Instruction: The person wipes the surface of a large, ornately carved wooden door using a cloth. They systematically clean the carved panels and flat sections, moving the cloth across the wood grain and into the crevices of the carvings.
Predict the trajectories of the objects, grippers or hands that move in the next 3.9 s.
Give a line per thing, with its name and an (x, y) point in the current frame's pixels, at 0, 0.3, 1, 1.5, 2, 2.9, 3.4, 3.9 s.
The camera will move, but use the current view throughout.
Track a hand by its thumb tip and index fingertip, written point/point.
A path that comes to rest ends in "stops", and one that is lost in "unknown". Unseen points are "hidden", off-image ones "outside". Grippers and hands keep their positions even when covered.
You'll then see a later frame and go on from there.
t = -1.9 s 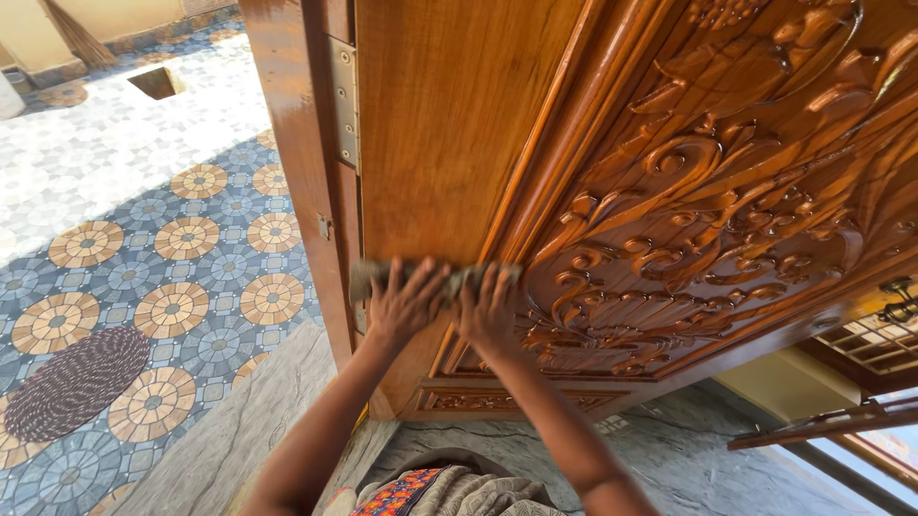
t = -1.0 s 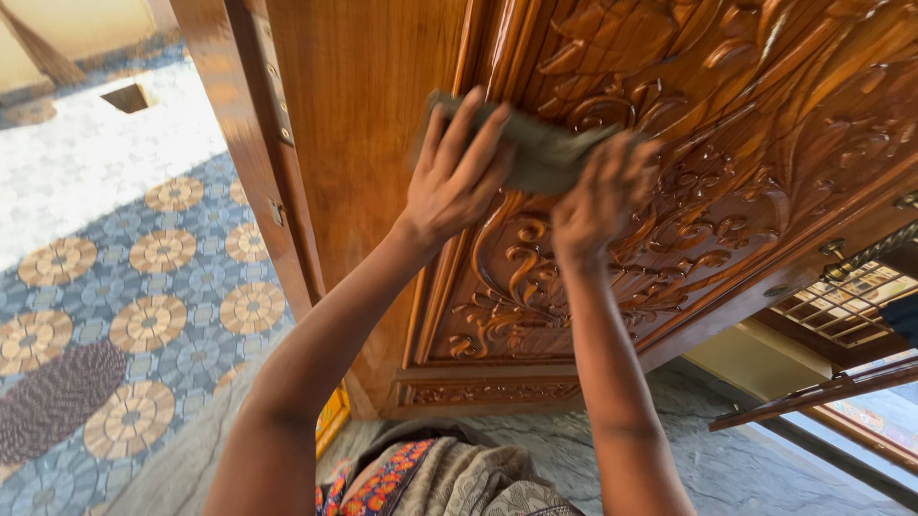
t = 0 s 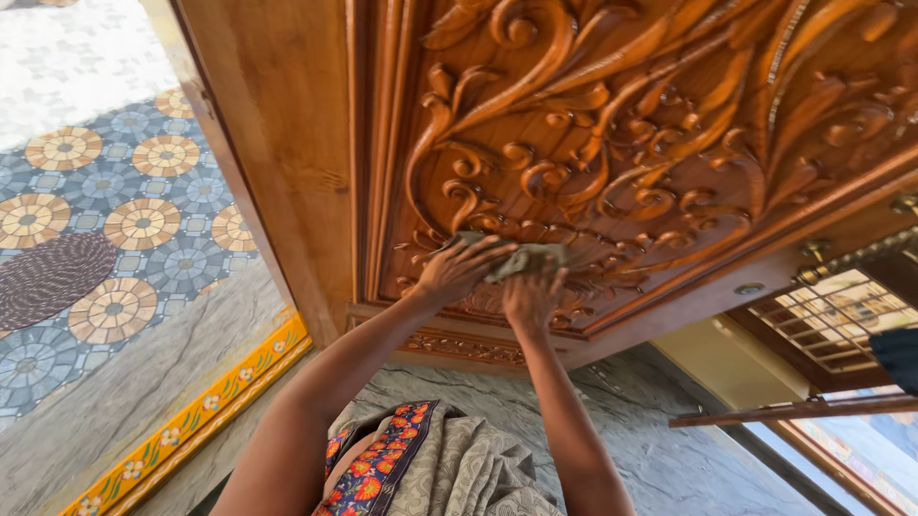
grey-green cloth: (509, 258) (560, 242) (422, 124) (591, 151) (782, 188) (612, 288) (759, 162) (522, 94)
left hand: (489, 288)/(509, 250) (515, 259)/(559, 230) (375, 161)/(347, 128) (601, 207)/(599, 144) (765, 230)/(807, 186) (630, 328)/(645, 306) (726, 202)/(775, 145) (472, 124)/(482, 74)
right hand: (511, 277)/(520, 261) (549, 253)/(593, 244) (447, 140)/(449, 97) (665, 162)/(679, 139) (856, 197)/(863, 187) (619, 314)/(640, 293) (750, 192)/(809, 161) (502, 147)/(558, 64)

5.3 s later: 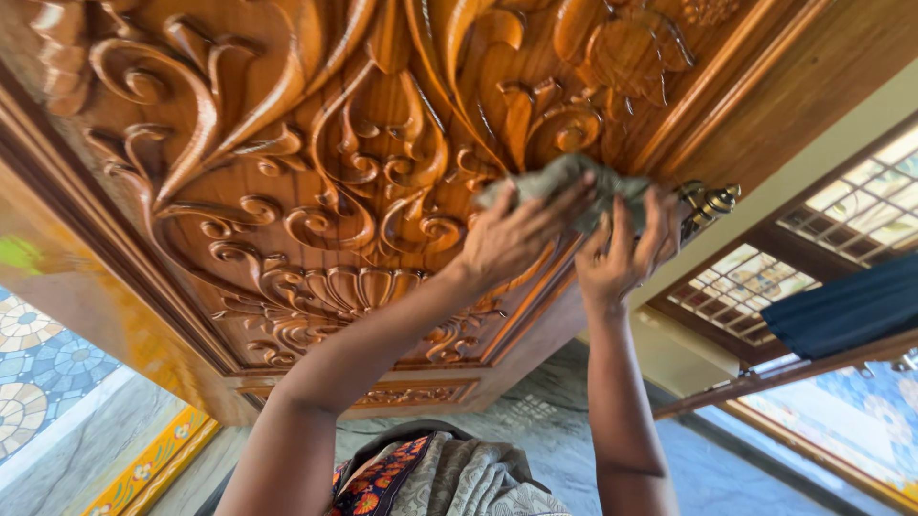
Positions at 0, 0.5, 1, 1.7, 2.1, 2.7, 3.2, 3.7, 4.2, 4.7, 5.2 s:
grey-green cloth: (574, 193) (489, 274) (460, 236) (290, 231) (177, 214) (343, 275) (499, 262) (357, 287) (281, 309) (414, 288) (498, 306)
left hand: (544, 234)/(584, 198) (473, 305)/(489, 284) (404, 257)/(428, 235) (236, 260)/(243, 236) (152, 256)/(146, 223) (347, 319)/(348, 282) (458, 306)/(481, 270) (319, 316)/(327, 294) (286, 341)/(271, 310) (399, 324)/(400, 292) (468, 336)/(479, 308)
right hand: (609, 223)/(620, 200) (491, 300)/(501, 277) (462, 255)/(463, 224) (314, 259)/(300, 217) (204, 234)/(165, 200) (370, 291)/(347, 270) (515, 271)/(516, 246) (358, 321)/(364, 279) (289, 336)/(269, 307) (429, 309)/(428, 287) (502, 319)/(511, 300)

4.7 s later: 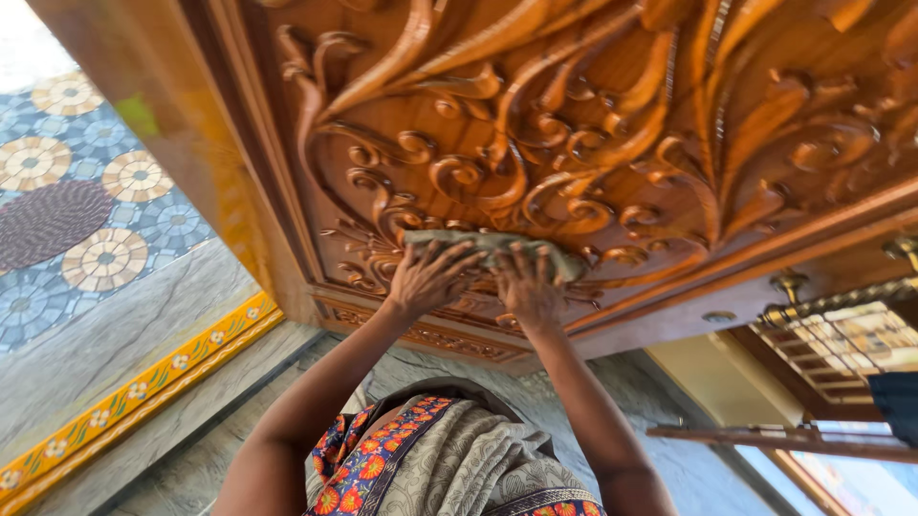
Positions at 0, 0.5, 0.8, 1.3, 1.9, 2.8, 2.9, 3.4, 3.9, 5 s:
grey-green cloth: (491, 251) (562, 289) (644, 262) (527, 302) (382, 252) (434, 288) (461, 292) (583, 257) (655, 231) (621, 276)
left hand: (470, 283)/(480, 252) (529, 311)/(548, 286) (610, 290)/(649, 268) (491, 322)/(526, 313) (363, 275)/(365, 252) (415, 320)/(423, 291) (438, 322)/(448, 296) (569, 290)/(592, 260) (631, 270)/(671, 234) (602, 295)/(630, 281)
right hand: (497, 274)/(501, 252) (558, 302)/(570, 286) (634, 290)/(665, 270) (499, 324)/(535, 305) (399, 286)/(395, 256) (448, 312)/(438, 289) (469, 316)/(465, 294) (600, 280)/(603, 259) (653, 252)/(692, 225) (658, 292)/(690, 270)

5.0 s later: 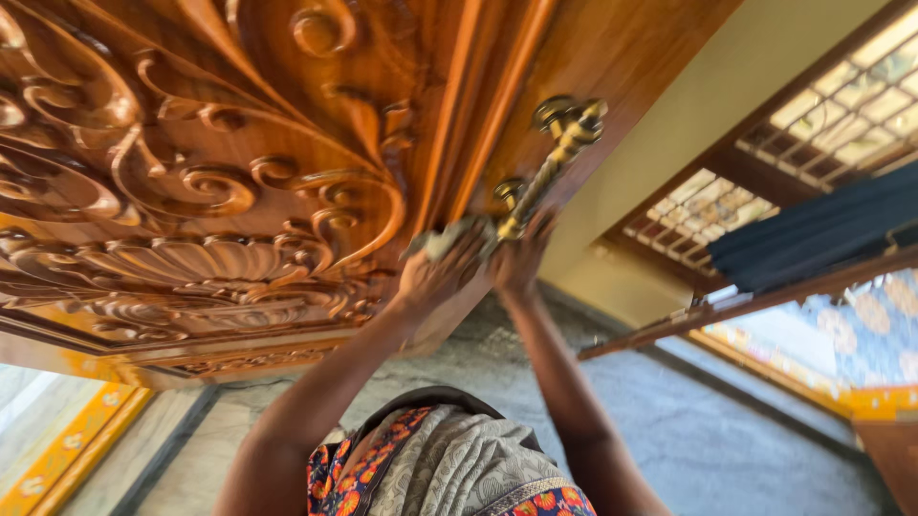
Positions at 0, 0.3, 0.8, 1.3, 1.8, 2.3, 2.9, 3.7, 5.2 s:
grey-green cloth: (462, 238) (442, 272) (504, 73) (381, 242) (371, 329) (403, 225) (365, 126) (412, 283) (379, 198)
left hand: (456, 263)/(476, 239) (449, 302)/(452, 275) (537, 174)/(467, 105) (414, 281)/(383, 254) (357, 351)/(351, 321) (405, 260)/(406, 222) (363, 183)/(345, 139) (403, 311)/(387, 286) (383, 250)/(378, 198)
right hand: (502, 242)/(518, 210) (462, 284)/(467, 262) (513, 83)/(502, 52) (379, 259)/(379, 239) (387, 341)/(382, 311) (374, 280)/(408, 229) (368, 178)/(385, 124) (407, 312)/(423, 277) (382, 223)/(401, 175)

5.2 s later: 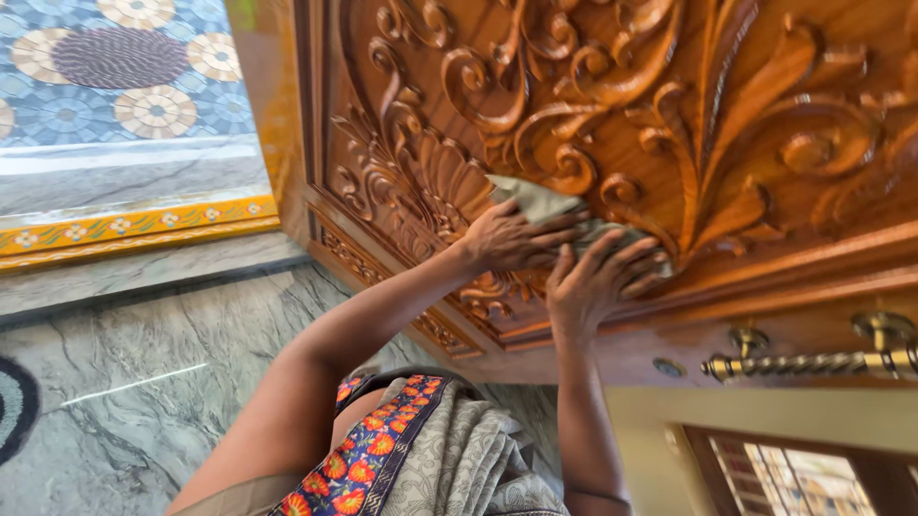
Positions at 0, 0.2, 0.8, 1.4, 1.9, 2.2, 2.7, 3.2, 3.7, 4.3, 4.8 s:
grey-green cloth: (581, 226) (532, 212) (411, 144) outside (300, 144) (322, 148) (413, 204) (553, 286) (450, 171) (453, 178) (600, 268)
left hand: (546, 261)/(576, 225) (514, 248)/(538, 208) (381, 173)/(387, 144) outside (298, 149)/(276, 111) (320, 155)/(291, 126) (394, 221)/(410, 196) (506, 293)/(540, 277) (425, 171)/(436, 141) (441, 204)/(448, 163) (572, 288)/(603, 260)
right hand: (568, 245)/(619, 226) (523, 231)/(561, 208) (394, 172)/(414, 135) outside (329, 168)/(303, 143) (342, 176)/(322, 147) (427, 234)/(431, 218) (550, 301)/(575, 296) (429, 204)/(470, 176) (461, 216)/(466, 190) (607, 287)/(631, 271)

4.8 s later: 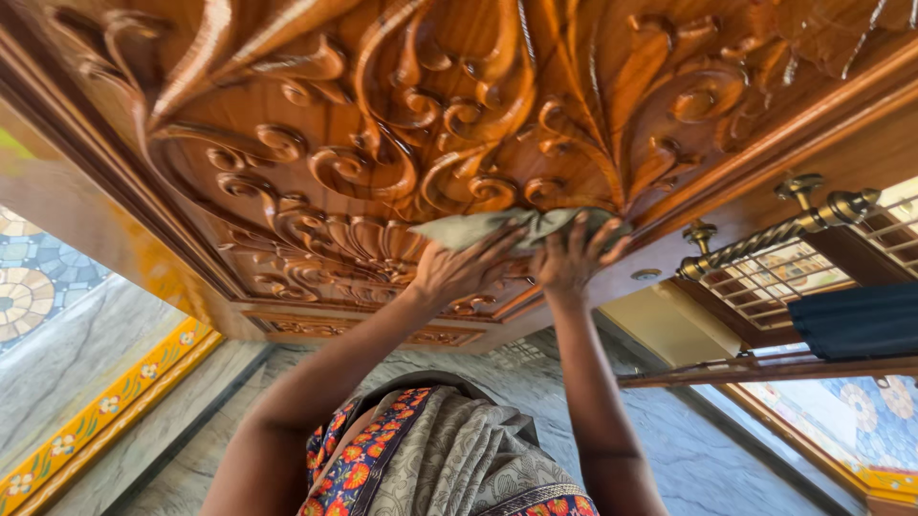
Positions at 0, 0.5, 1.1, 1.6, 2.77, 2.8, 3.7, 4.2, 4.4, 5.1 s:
grey-green cloth: (524, 229) (544, 230) (413, 289) (280, 271) (337, 243) (327, 242) (486, 194) (487, 136) (380, 108) outside
left hand: (509, 265)/(520, 225) (519, 266)/(543, 235) (385, 319)/(391, 300) (266, 305)/(258, 280) (305, 273)/(285, 243) (289, 270)/(270, 244) (479, 233)/(483, 183) (498, 202)/(512, 158) (390, 167)/(359, 66) outside
right hand: (541, 240)/(554, 213) (537, 249)/(560, 220) (424, 307)/(431, 289) (299, 302)/(283, 272) (353, 263)/(362, 223) (345, 264)/(352, 220) (524, 209)/(551, 181) (526, 170)/(595, 132) (414, 131)/(468, 72) (24, 129)/outside

